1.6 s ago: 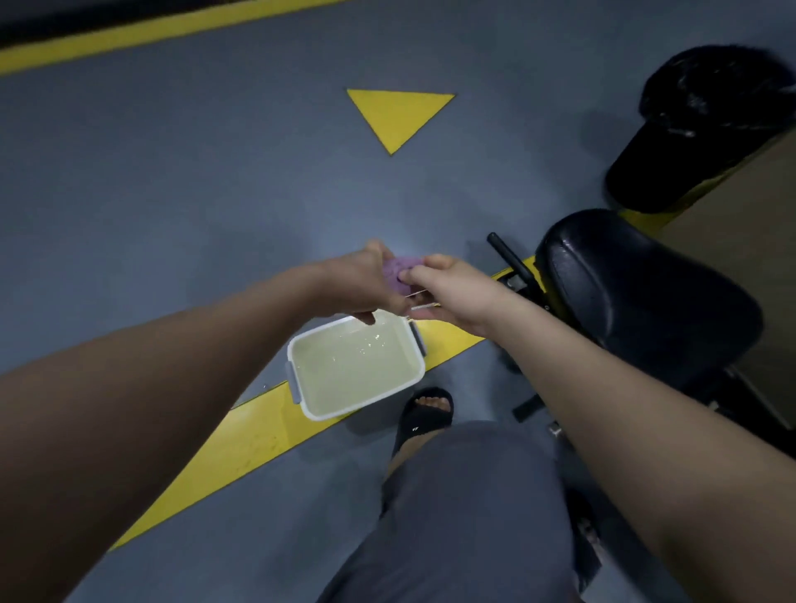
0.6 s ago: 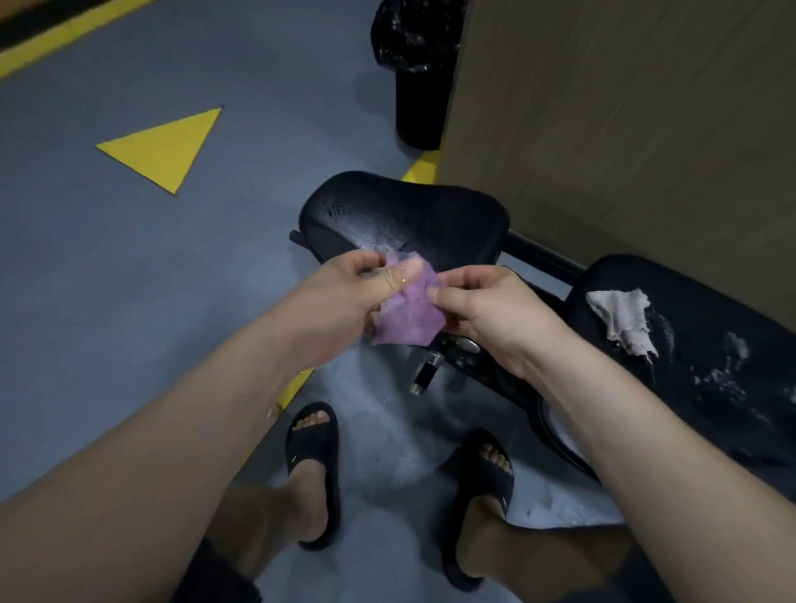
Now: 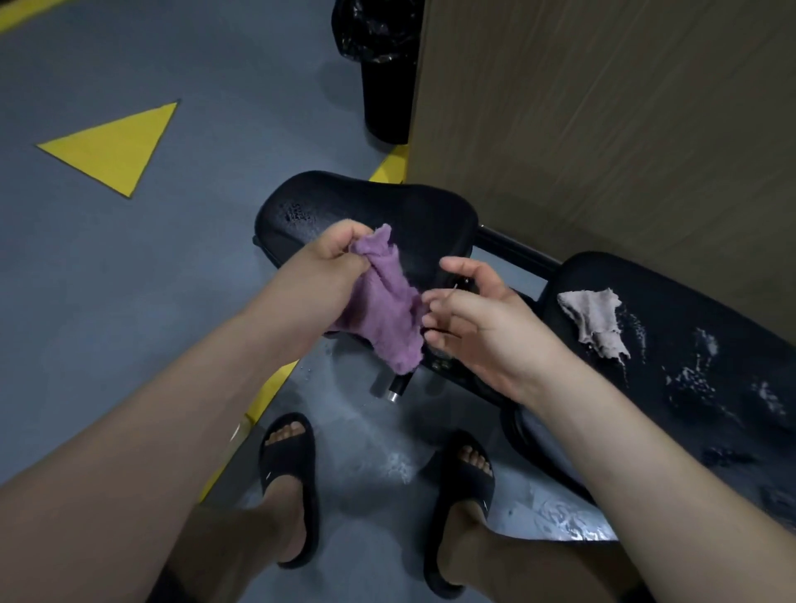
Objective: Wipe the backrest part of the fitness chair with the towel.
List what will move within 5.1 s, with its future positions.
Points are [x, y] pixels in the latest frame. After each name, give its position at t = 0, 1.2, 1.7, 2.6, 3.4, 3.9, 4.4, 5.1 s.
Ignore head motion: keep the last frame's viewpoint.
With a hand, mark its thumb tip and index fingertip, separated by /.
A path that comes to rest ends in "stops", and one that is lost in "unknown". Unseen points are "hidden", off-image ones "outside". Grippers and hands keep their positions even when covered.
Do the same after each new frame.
purple towel: [386, 302] [418, 313] [402, 289] [391, 254] [390, 309] [434, 284] [436, 294] [469, 234]
left hand: [369, 258]/[389, 254] [368, 273]/[358, 277] [352, 318]/[355, 271] [343, 330]/[352, 261] [343, 320]/[346, 258] [385, 303]/[365, 246] [395, 303]/[384, 240] [393, 303]/[386, 238]
right hand: [432, 308]/[435, 269] [433, 306]/[442, 306] [401, 330]/[405, 290] [395, 281]/[395, 253] [385, 339]/[387, 302] [429, 295]/[434, 272] [431, 301]/[452, 286] [482, 232]/[459, 239]

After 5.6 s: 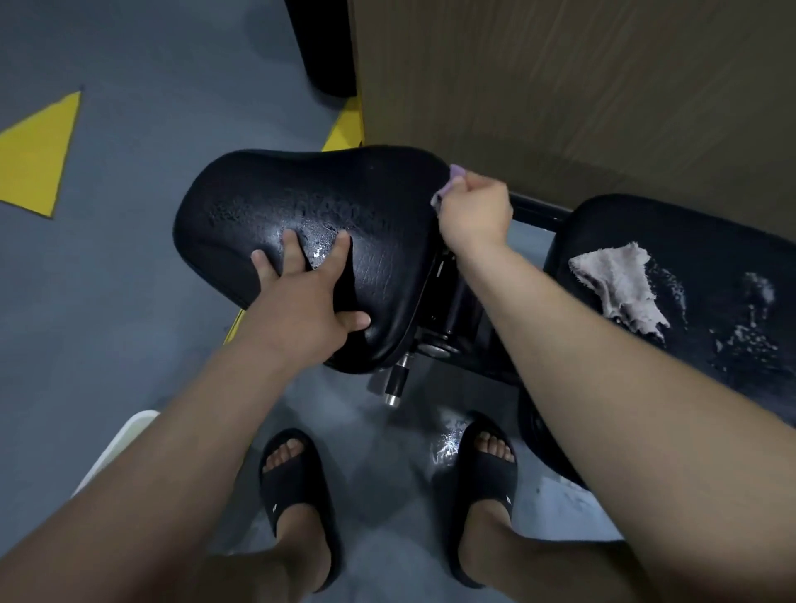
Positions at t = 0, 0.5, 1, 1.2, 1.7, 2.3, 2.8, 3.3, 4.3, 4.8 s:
purple towel: [448, 185] [425, 169] [407, 178] [385, 235] [372, 200] [348, 164] [305, 169] [335, 173] [308, 201] [280, 178]
left hand: [365, 309]/[340, 223] [364, 307]/[335, 223] [349, 312]/[302, 226] [342, 313]/[282, 224] [346, 311]/[283, 221] [344, 309]/[282, 220] [344, 307]/[282, 219] [343, 308]/[279, 219] [328, 313]/[245, 222] [328, 310]/[244, 219]
right hand: [461, 175]/[437, 191] [427, 185]/[416, 168] [415, 190]/[399, 170] [400, 249]/[389, 242] [387, 217]/[374, 207] [356, 155]/[355, 179] [305, 159]/[302, 163] [341, 194]/[329, 173] [337, 229]/[298, 198] [310, 194]/[279, 174]

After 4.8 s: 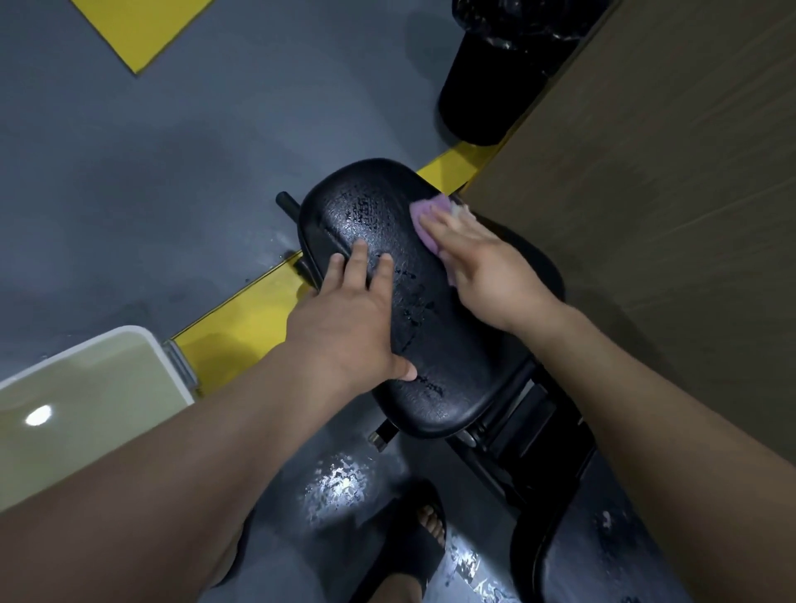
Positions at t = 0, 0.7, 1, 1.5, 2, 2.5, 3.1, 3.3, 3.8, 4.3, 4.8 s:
purple towel: [433, 219] [466, 209] [401, 169] [343, 180] [384, 170] [392, 233] [423, 251] [421, 306] [450, 326] [425, 397] [535, 295]
left hand: [421, 367]/[388, 240] [422, 363]/[390, 236] [423, 364]/[392, 236] [420, 364]/[392, 240] [410, 362]/[390, 243] [406, 366]/[380, 266] [396, 372]/[374, 263] [386, 368]/[371, 266] [385, 369]/[369, 270] [381, 367]/[381, 276] [380, 361]/[384, 276]
right hand: [451, 249]/[432, 214] [469, 204]/[446, 207] [407, 161]/[387, 159] [373, 204]/[338, 186] [412, 206]/[377, 171] [439, 269]/[388, 234] [445, 287]/[414, 252] [461, 336]/[414, 305] [475, 368]/[439, 325] [452, 438]/[411, 403] [538, 299]/[534, 272]

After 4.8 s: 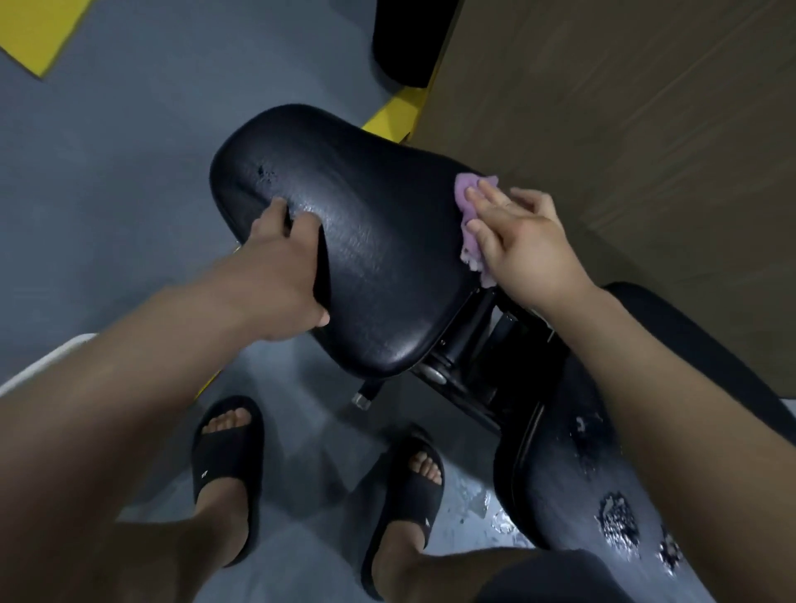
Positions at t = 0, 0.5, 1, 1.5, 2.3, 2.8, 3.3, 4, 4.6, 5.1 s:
purple towel: [474, 218] [483, 246] [406, 324] [327, 330] [322, 316] [309, 282] [261, 246] [245, 221] [247, 160] [304, 234]
left hand: [322, 314]/[309, 226] [323, 319]/[316, 252] [236, 311]/[243, 283] [258, 268]/[238, 287] [338, 331]/[279, 293] [322, 289]/[278, 275] [270, 244]/[287, 237] [249, 230]/[264, 220] [235, 208]/[242, 145] [247, 290]/[311, 230]
right hand: [475, 220]/[471, 194] [495, 242]/[507, 246] [398, 342]/[422, 300] [376, 325]/[363, 288] [387, 256]/[390, 242] stops

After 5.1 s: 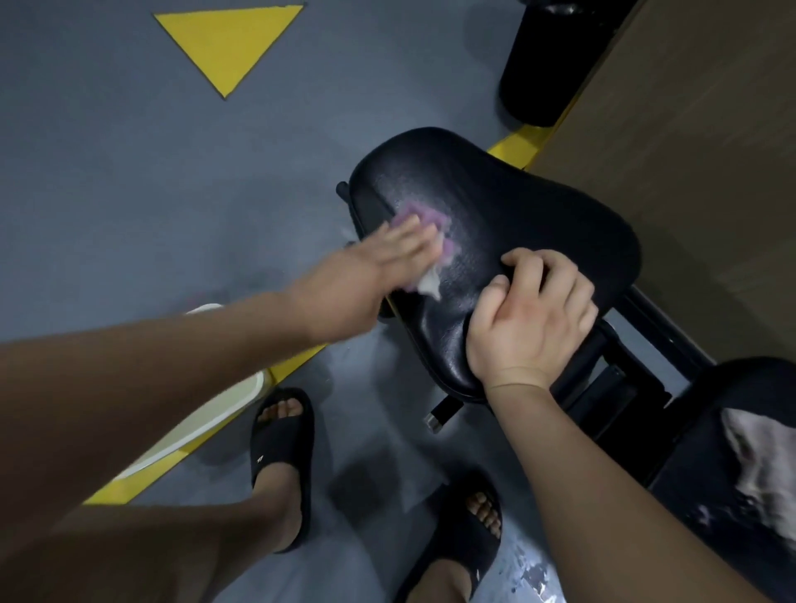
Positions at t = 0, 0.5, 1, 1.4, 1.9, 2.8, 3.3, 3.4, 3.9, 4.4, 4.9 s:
purple towel: [424, 242] [447, 278] [426, 288] [397, 191] [388, 171] [470, 140] [497, 164] [530, 179] [481, 148] [389, 159] [372, 184]
left hand: [361, 286]/[431, 240] [375, 295]/[464, 272] [386, 334]/[446, 272] [394, 201]/[394, 155] [385, 162]/[383, 169] [479, 141]/[466, 157] [518, 159]/[468, 174] [529, 167]/[499, 178] [480, 131]/[460, 140] [384, 144]/[385, 154] [374, 185]/[366, 187]
right hand: [504, 280]/[511, 262] [505, 281]/[512, 263] [507, 281]/[515, 263] [480, 271]/[508, 233] [480, 270]/[509, 236] [477, 275]/[507, 240] [473, 282]/[501, 249] stops

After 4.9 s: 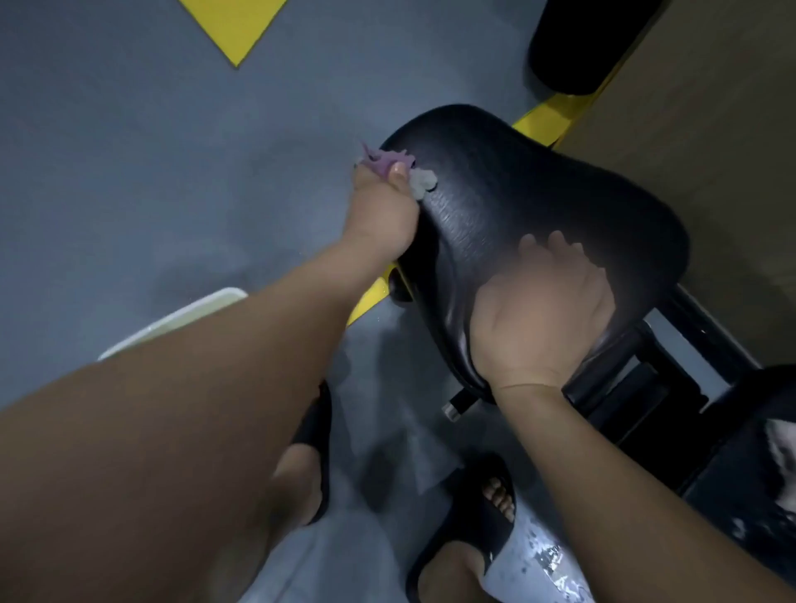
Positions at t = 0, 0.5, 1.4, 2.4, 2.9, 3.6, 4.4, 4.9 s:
purple towel: [396, 168] [429, 277] [462, 347] [495, 339] [516, 358] [567, 225] [618, 317] [585, 352]
left hand: [398, 169]/[388, 170] [423, 274]/[419, 271] [482, 353]/[448, 332] [515, 360]/[458, 293] [489, 371]/[533, 265] [452, 294]/[463, 289] [481, 346]/[509, 314] [467, 336]/[498, 317]
right hand: [507, 280]/[535, 246] [513, 279]/[538, 247] [543, 339]/[550, 272] [625, 384]/[576, 351] [604, 441]/[568, 403] [529, 255]/[549, 209] [572, 334]/[630, 315] [618, 353]/[591, 337]

